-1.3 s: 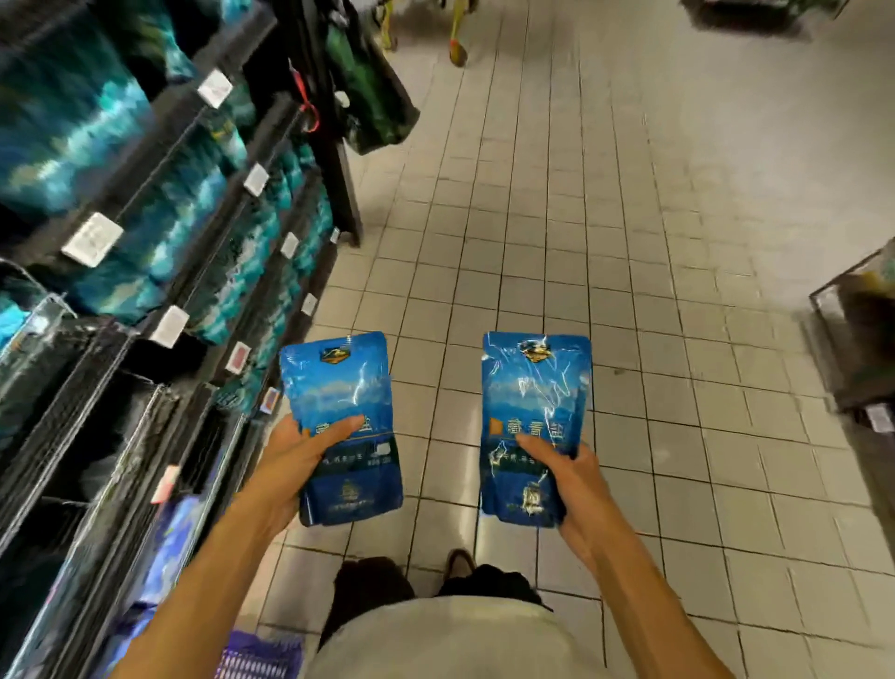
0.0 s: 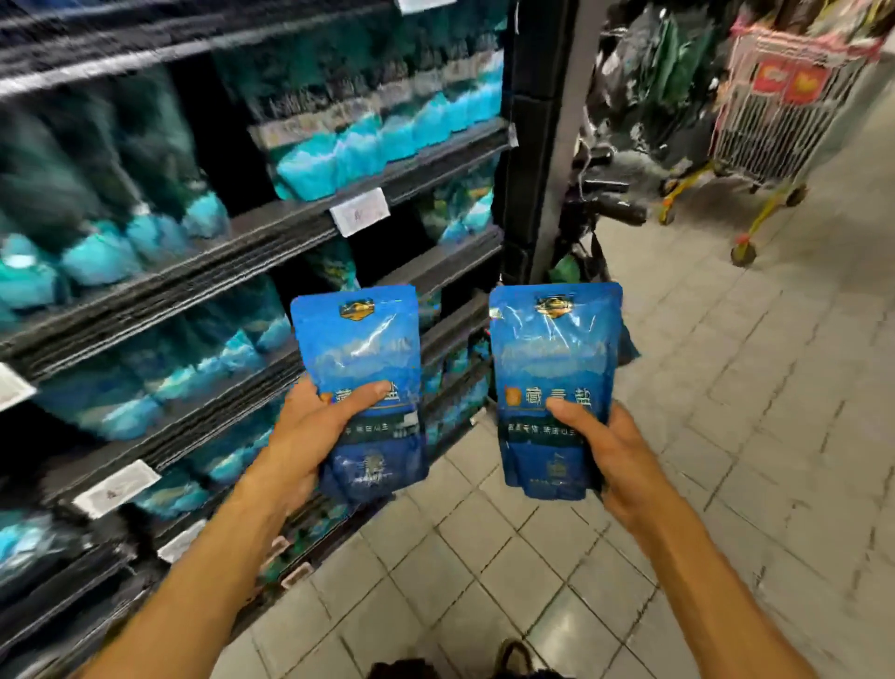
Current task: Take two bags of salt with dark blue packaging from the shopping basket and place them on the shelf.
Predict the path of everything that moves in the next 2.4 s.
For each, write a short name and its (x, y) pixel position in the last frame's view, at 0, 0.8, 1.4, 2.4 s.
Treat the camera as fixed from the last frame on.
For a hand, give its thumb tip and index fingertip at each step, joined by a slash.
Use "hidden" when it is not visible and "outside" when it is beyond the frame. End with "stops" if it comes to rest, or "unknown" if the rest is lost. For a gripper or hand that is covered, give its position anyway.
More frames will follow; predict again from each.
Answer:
dark blue salt bag: (364, 392) outside outside outside
dark blue salt bag: (554, 388) outside outside outside
left hand: (386, 387)/(371, 362) outside outside outside
right hand: (552, 405)/(543, 386) outside outside outside

